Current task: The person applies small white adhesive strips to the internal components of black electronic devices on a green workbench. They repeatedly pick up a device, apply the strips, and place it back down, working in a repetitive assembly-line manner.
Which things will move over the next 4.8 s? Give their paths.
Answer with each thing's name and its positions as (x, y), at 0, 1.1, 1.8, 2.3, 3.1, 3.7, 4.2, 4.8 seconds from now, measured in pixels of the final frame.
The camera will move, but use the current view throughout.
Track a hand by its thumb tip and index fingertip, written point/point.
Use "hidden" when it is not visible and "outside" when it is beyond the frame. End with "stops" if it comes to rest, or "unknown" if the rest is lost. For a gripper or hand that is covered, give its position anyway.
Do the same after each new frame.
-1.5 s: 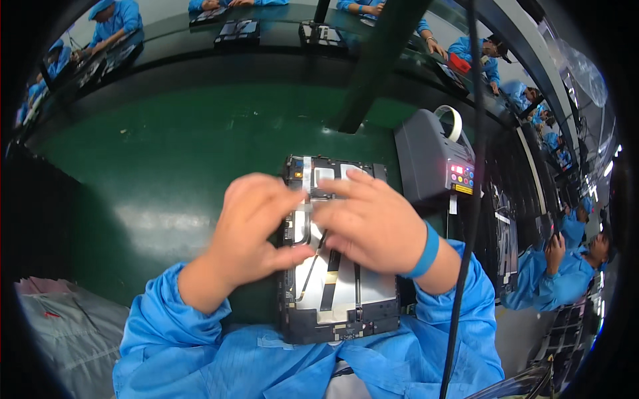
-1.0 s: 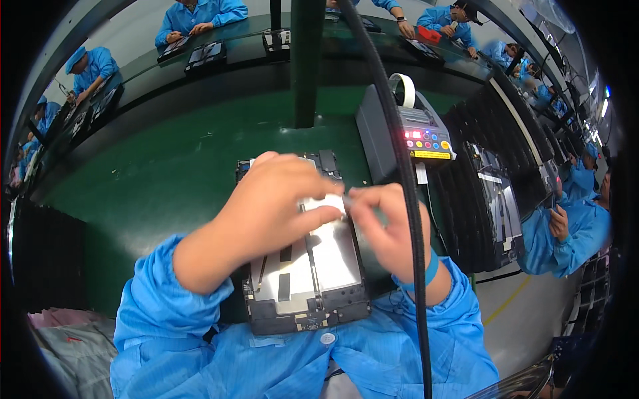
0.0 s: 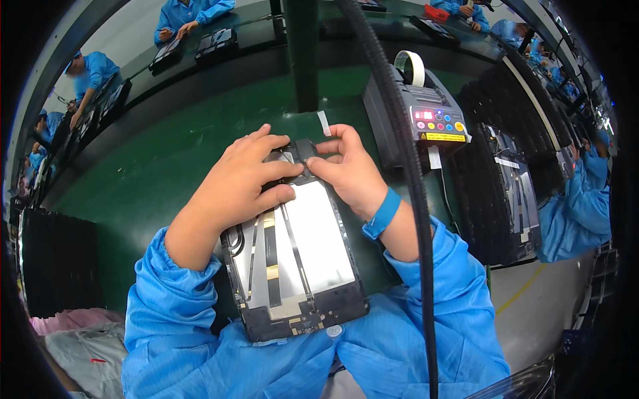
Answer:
black tablet chassis with silver panel: (290, 242) (290, 242) (158, 228) (183, 224) (179, 214) stops
small white adhesive strip: (323, 123) (306, 167) (230, 170) (196, 173) stops
small white adhesive strip: hidden hidden hidden hidden (263, 262) (218, 182) (233, 173) (231, 173)
small white adhesive strip: hidden hidden hidden hidden (275, 235) (226, 164) (234, 154) (224, 148)
left hand: (288, 195)/(294, 168) (265, 172)/(256, 130) (126, 234)/(124, 197) (152, 223)/(141, 198) (258, 269)/(257, 264) (230, 222)/(228, 206) (227, 219)/(229, 199) (229, 218)/(233, 199)
right hand: (309, 160)/(321, 135) (322, 165)/(340, 158) (331, 256)/(345, 183) (433, 150)/(422, 160) (270, 257)/(279, 249) (242, 189)/(232, 176) (248, 184)/(247, 170) (240, 184)/(234, 167)

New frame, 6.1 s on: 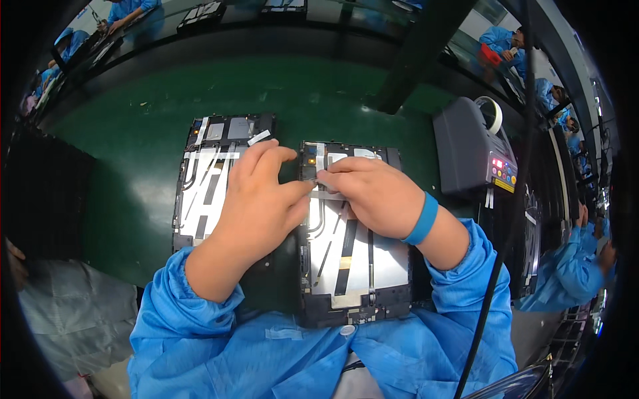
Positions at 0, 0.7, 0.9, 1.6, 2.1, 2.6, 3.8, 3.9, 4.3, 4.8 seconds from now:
black tablet chassis with silver panel: (353, 235) (353, 235) (353, 235) (353, 235) (353, 235) (353, 235) (217, 181) (215, 182) (218, 175) (233, 111)
small white adhesive strip: (321, 158) (321, 158) (321, 158) hidden hidden hidden (195, 119) (194, 118) (195, 118) (220, 67)
small white adhesive strip: hidden (401, 182) (395, 144) (376, 129) (364, 174) (370, 170) (256, 119) (254, 121) (252, 121) (271, 68)
left hand: (296, 199)/(307, 175) (396, 203)/(396, 189) (389, 199)/(401, 178) (365, 194)/(378, 171) (365, 179)/(371, 168) (369, 173)/(373, 156) (158, 150)/(172, 134) (161, 164)/(169, 142) (211, 267)/(224, 233) (242, 191)/(258, 149)
right hand: (344, 196)/(327, 182) (427, 193)/(425, 190) (411, 160)/(410, 158) (385, 164)/(387, 143) (384, 171)/(388, 170) (384, 164)/(392, 168) (257, 206)/(277, 155) (260, 210)/(278, 153) (466, 206)/(476, 189) (479, 195)/(471, 198)

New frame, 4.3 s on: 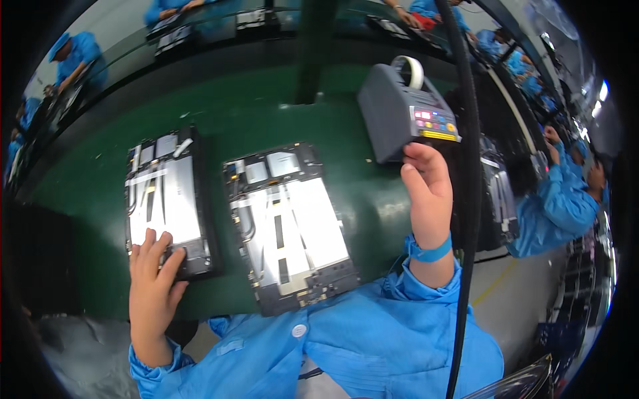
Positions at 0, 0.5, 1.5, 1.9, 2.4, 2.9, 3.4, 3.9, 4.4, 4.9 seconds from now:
black tablet chassis with silver panel: (167, 202) (165, 143) (163, 150) stops
small white adhesive strip: (137, 158) (147, 109) stops
small white adhesive strip: (183, 148) (189, 97) stops
small white adhesive strip: hidden hidden (263, 169) (220, 180) (225, 169) (235, 166) (232, 168) (238, 176) (248, 157) (250, 159)
small white adhesive strip: hidden hidden (277, 149) (230, 164) (227, 152) (238, 147) (235, 150) (233, 160) (252, 139) (254, 140)
left hand: (180, 285)/(179, 251) (185, 210)/(186, 171) (230, 211)/(228, 196) (236, 215)/(237, 201) (236, 217)/(239, 202) (237, 213)/(239, 200) (238, 212)/(239, 199) (238, 212)/(239, 198) (239, 211)/(239, 197) (237, 211)/(241, 192)
right hand: (400, 169)/(410, 150) (420, 156)/(413, 162) (273, 187)/(273, 172) (246, 184)/(236, 170) (246, 176)/(239, 163) (250, 175)/(249, 161) (246, 174)/(245, 161) (251, 170)/(247, 168) (261, 173)/(262, 155) (263, 175)/(264, 158)

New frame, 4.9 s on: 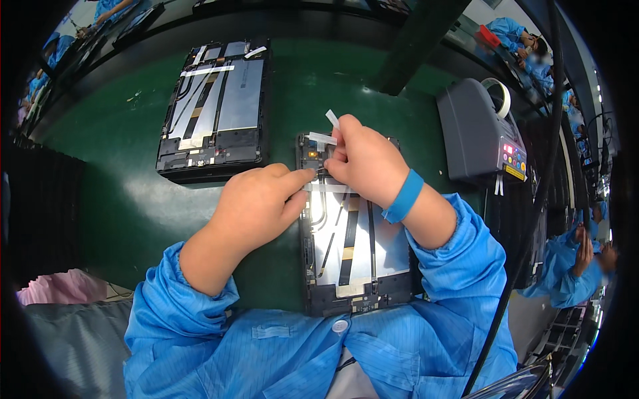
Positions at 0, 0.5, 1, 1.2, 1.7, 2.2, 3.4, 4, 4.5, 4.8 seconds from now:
black tablet chassis with silver panel: (355, 226) (355, 226) (355, 226) (355, 226) (355, 226) (355, 226) (355, 226) (355, 226) (355, 226) (342, 237)
small white adhesive strip: (323, 139) (312, 159) (323, 139) (322, 139) (321, 142) (323, 145) (327, 160) (323, 153) (323, 153) hidden
small white adhesive strip: (332, 119) (313, 138) (333, 119) (332, 119) (329, 123) (309, 116) (331, 133) (384, 159) (426, 183) (405, 206)
left hand: (298, 196)/(306, 176) (299, 195)/(306, 174) (301, 196)/(303, 167) (300, 197)/(300, 169) (300, 197)/(315, 173) (304, 194)/(312, 178) (303, 194)/(317, 173) (301, 196)/(316, 173) (303, 193)/(311, 177) (376, 202)/(385, 176)
right hand: (335, 161)/(339, 142) (329, 160)/(326, 147) (336, 162)/(341, 141) (336, 164)/(339, 141) (336, 164)/(337, 145) (321, 161)/(327, 146) (329, 146)/(342, 149) (347, 179)/(328, 167) (409, 213)/(416, 186) (389, 246)/(399, 209)

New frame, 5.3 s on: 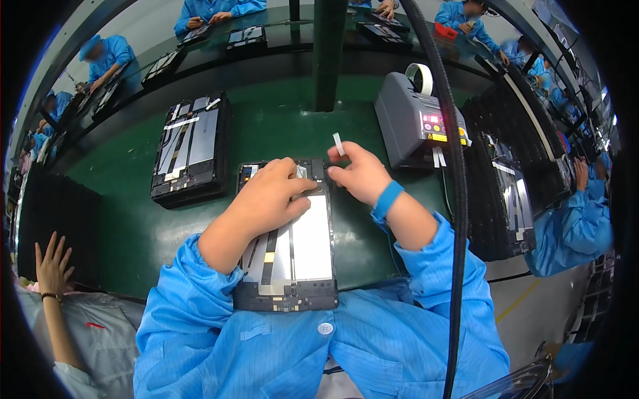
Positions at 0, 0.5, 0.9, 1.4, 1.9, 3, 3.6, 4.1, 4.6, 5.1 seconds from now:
small white adhesive strip: (338, 144) (326, 144) (328, 143) (330, 151) (319, 156) (319, 157) (321, 158) (321, 152) (306, 195) (305, 187)
left hand: (304, 204)/(311, 187) (297, 204)/(308, 186) (299, 205)/(310, 186) (297, 201)/(306, 183) (300, 203)/(309, 184) (302, 203)/(309, 186) (302, 202)/(310, 185) (301, 198)/(308, 185) (300, 201)/(296, 193) (299, 201)/(298, 191)
right hand: (330, 172)/(331, 156) (320, 183)/(317, 154) (320, 183)/(318, 154) (327, 184)/(328, 168) (323, 191)/(324, 177) (325, 193)/(324, 177) (323, 191)/(326, 177) (319, 183)/(323, 175) (314, 194)/(315, 192) (312, 188)/(316, 179)

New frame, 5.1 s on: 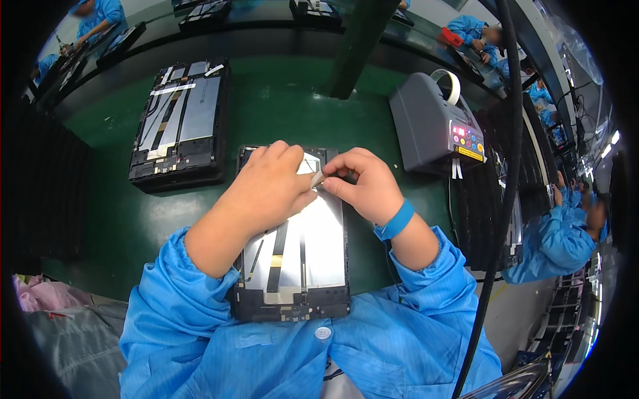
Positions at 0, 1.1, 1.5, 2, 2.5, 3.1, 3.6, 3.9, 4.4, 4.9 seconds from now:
black tablet chassis with silver panel: (292, 233) (292, 233) (292, 233) (292, 233) (292, 233) (292, 233) (293, 233) (272, 202) (175, 111) (130, 88)
small white adhesive strip: hidden hidden hidden hidden hidden hidden (253, 173) (191, 111) (152, 70) (116, 44)
small white adhesive strip: (316, 181) (337, 174) (336, 164) (329, 176) (330, 177) (333, 177) (330, 185) (322, 123) (204, 60) (170, 31)
left hand: (308, 196)/(308, 184) (307, 195)/(322, 177) (308, 196)/(321, 177) (304, 193)/(319, 176) (318, 181)/(314, 177) (318, 182)/(311, 179) (277, 314)/(238, 234) (250, 313)/(205, 206) (147, 179)/(142, 111) (153, 267)/(142, 268)
right hand: (326, 182)/(330, 173) (341, 167)/(345, 171) (345, 161)/(346, 166) (338, 175)/(339, 182) (335, 175)/(337, 181) (334, 173)/(353, 175) (334, 266)/(350, 217) (325, 241)/(327, 180) (203, 111)/(217, 100) (236, 187)/(245, 138)

